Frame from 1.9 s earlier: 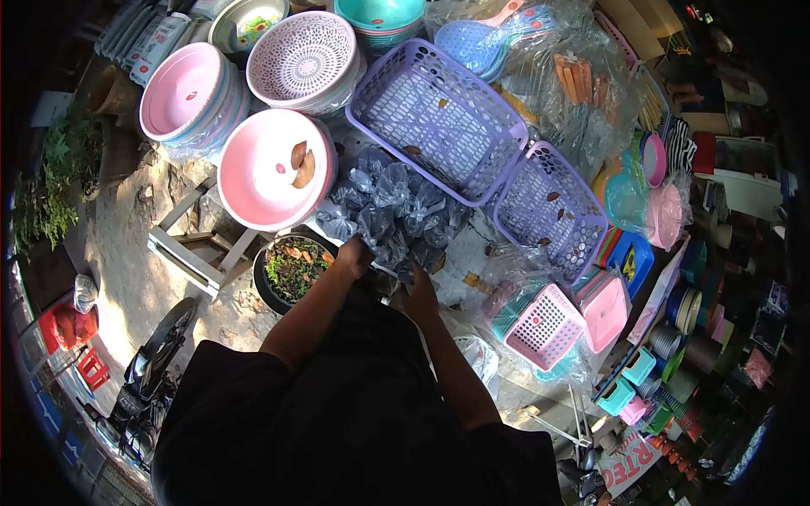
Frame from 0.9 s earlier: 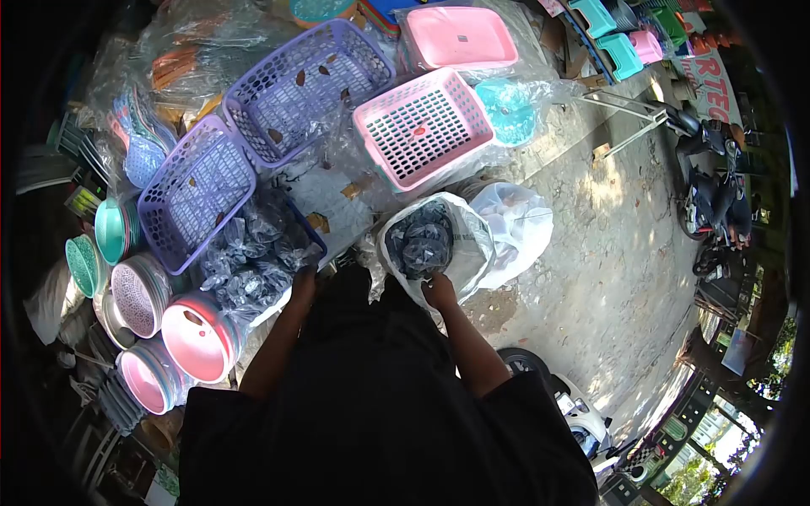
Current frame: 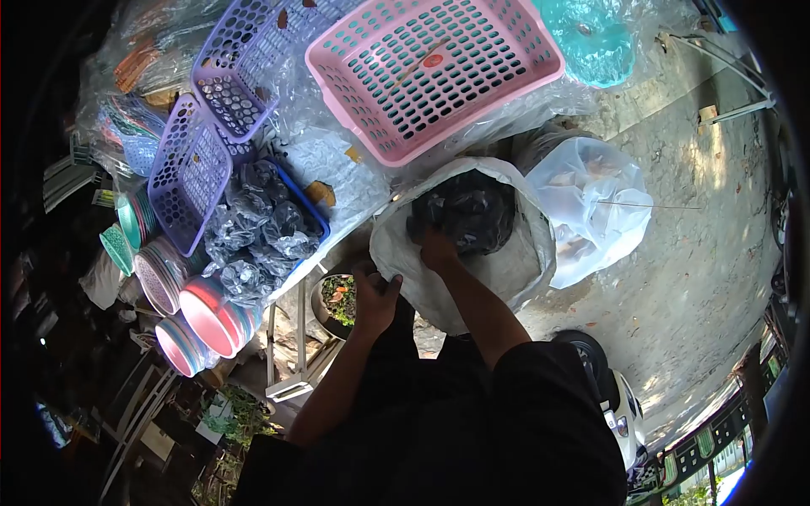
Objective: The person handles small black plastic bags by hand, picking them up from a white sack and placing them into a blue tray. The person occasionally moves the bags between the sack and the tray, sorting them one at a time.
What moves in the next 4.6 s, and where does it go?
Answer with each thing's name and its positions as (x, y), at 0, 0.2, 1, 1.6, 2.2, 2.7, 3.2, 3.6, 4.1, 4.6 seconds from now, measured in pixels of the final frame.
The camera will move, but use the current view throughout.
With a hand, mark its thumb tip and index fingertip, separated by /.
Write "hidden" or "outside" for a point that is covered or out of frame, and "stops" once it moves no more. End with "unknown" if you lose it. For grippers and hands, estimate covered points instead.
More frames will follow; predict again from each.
small black plastic bag: hidden (443, 229) (462, 357) (432, 408) (437, 449) (412, 467) (484, 449) (531, 447) (430, 360) (240, 347)
left hand: (399, 280)/(374, 264) (391, 283)/(368, 269) (427, 338)/(423, 293) (392, 367)/(433, 340) (417, 377)/(467, 381) (428, 433)/(481, 435) (490, 434)/(505, 414) outside/(519, 470) (400, 408)/(401, 334) (277, 348)/(235, 322)
right hand: (423, 248)/(429, 233) (436, 262)/(441, 237) (481, 414)/(496, 392) (443, 465)/(447, 452) (411, 502)/(447, 501) (380, 479)/(417, 505) (468, 464)/(512, 467) (557, 456)/(555, 432) (438, 375)/(439, 330) (239, 381)/(246, 340)

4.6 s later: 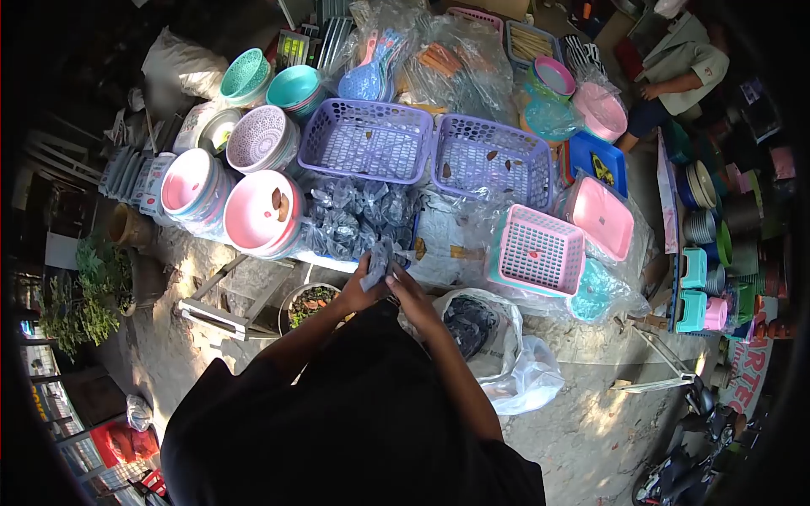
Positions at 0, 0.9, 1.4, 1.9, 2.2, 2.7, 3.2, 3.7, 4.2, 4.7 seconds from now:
small black plastic bag: (378, 264) (358, 231) hidden hidden hidden hidden hidden hidden hidden hidden
small black plastic bag: hidden hidden hidden hidden (468, 337) (504, 330) (497, 302) (475, 280) (474, 282) (513, 336)
left hand: (389, 289)/(378, 250) (357, 244)/(368, 233) (406, 275)/(411, 256) (432, 325)/(435, 314) (444, 330)/(445, 318) (502, 298)/(509, 313) (511, 259)/(526, 286) (491, 252)/(505, 281) (485, 255)/(495, 277) (506, 284)/(511, 297)
right hand: (391, 279)/(393, 266) (461, 376)/(470, 379) (460, 355)/(466, 357) (462, 333)/(452, 336) (466, 337)/(467, 342) (491, 347)/(502, 338) (472, 340)/(510, 327) (444, 313)/(475, 279) (454, 288)/(505, 271) (539, 343)/(527, 321)

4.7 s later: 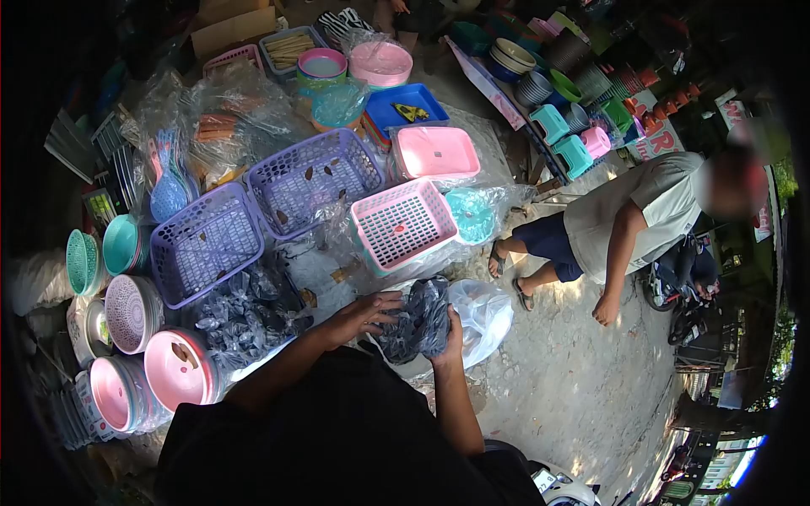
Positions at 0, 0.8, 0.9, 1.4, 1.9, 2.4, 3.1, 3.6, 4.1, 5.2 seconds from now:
small black plastic bag: (428, 318) (355, 334) (337, 337) (275, 310) (277, 313) (272, 311) hidden hidden hidden hidden
small black plastic bag: hidden hidden hidden hidden hidden hidden hidden hidden (400, 321) (395, 293)
left hand: (381, 298)/(398, 296) (330, 317)/(362, 318) (315, 324)/(344, 323) (280, 326)/(289, 320) (292, 331)/(287, 326) (259, 334)/(260, 314) (305, 337)/(299, 339) (369, 333)/(356, 321) (354, 337)/(346, 321) (374, 262)/(402, 272)
right hand: (452, 306)/(429, 297) (368, 332)/(365, 320) (345, 334)/(343, 320) (281, 323)/(266, 305) (285, 316)/(271, 305) (288, 313)/(274, 289) (376, 348)/(378, 345) (401, 334)/(408, 317) (398, 330)/(401, 322) (404, 329)/(422, 304)

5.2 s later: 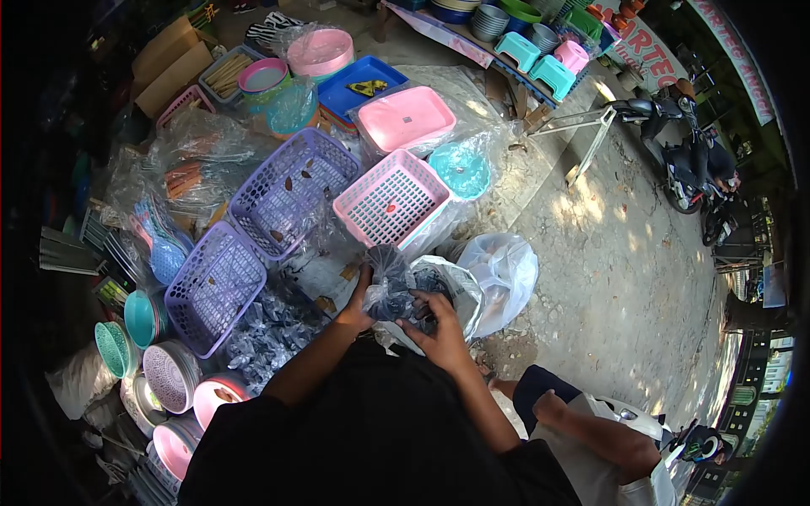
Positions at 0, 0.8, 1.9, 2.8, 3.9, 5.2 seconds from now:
small black plastic bag: (389, 286) (370, 291) (342, 294) (455, 299) (347, 317) (229, 358)
left hand: (361, 259)/(394, 259) (346, 263)/(383, 269) (329, 262)/(353, 264) (350, 281)/(370, 273) (330, 290)/(355, 289) (248, 371)/(218, 364)
right hand: (402, 325)/(415, 294) (376, 318)/(378, 294) (354, 326)/(359, 294) (476, 289)/(458, 281) (364, 338)/(351, 309) (245, 373)/(230, 357)

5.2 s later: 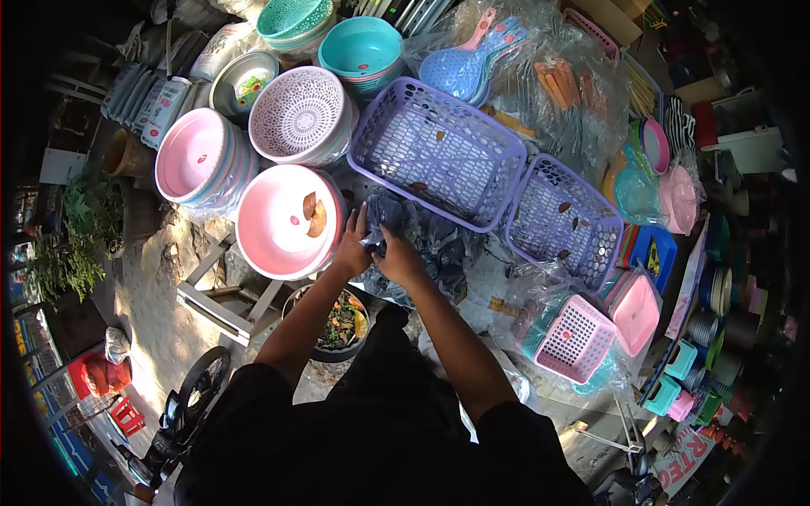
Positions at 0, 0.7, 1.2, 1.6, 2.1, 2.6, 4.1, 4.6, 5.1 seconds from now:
small black plastic bag: (382, 221) (418, 235) hidden hidden hidden hidden hidden hidden hidden
small black plastic bag: hidden hidden hidden hidden hidden (497, 392) (526, 476) (531, 469) (527, 464)
left hand: (370, 246)/(365, 205) (405, 271)/(398, 252) (432, 346)/(436, 335) (464, 371)/(466, 349) (469, 380)/(470, 357) (483, 387)/(490, 372) (545, 447)/(542, 458) (546, 462)/(543, 447) (525, 451)/(523, 429)
right hand: (374, 255)/(384, 224) (480, 421)/(483, 418) (470, 408)/(469, 407) (473, 369)/(485, 366) (488, 358)/(491, 356) (489, 409)/(494, 403) (509, 498)/(537, 496) (536, 468)/(551, 463) (543, 467)/(544, 453)

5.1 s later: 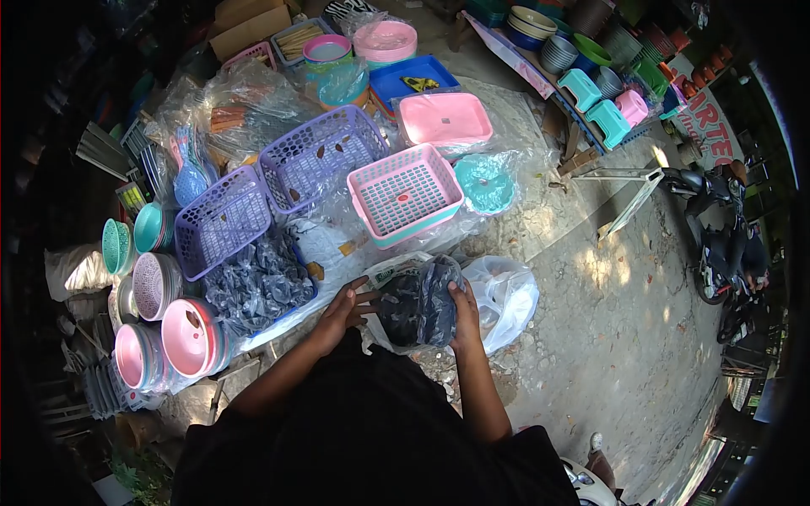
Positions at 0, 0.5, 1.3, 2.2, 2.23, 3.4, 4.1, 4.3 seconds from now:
small black plastic bag: (439, 301) (371, 299) (345, 296) (213, 270) (215, 269) hidden hidden hidden
left hand: (349, 289)/(366, 281) (351, 274)/(387, 277) (338, 276)/(364, 275) (211, 299)/(225, 297) (212, 298)/(224, 296) (288, 323)/(284, 327) (328, 315)/(327, 317) (337, 317)/(335, 317)
right hand: (453, 285)/(451, 275) (370, 327)/(388, 279) (340, 321)/(351, 278) (216, 277)/(212, 263) (219, 279)/(214, 264) (406, 327)/(417, 332) (406, 299)/(408, 296) (401, 292)/(401, 286)

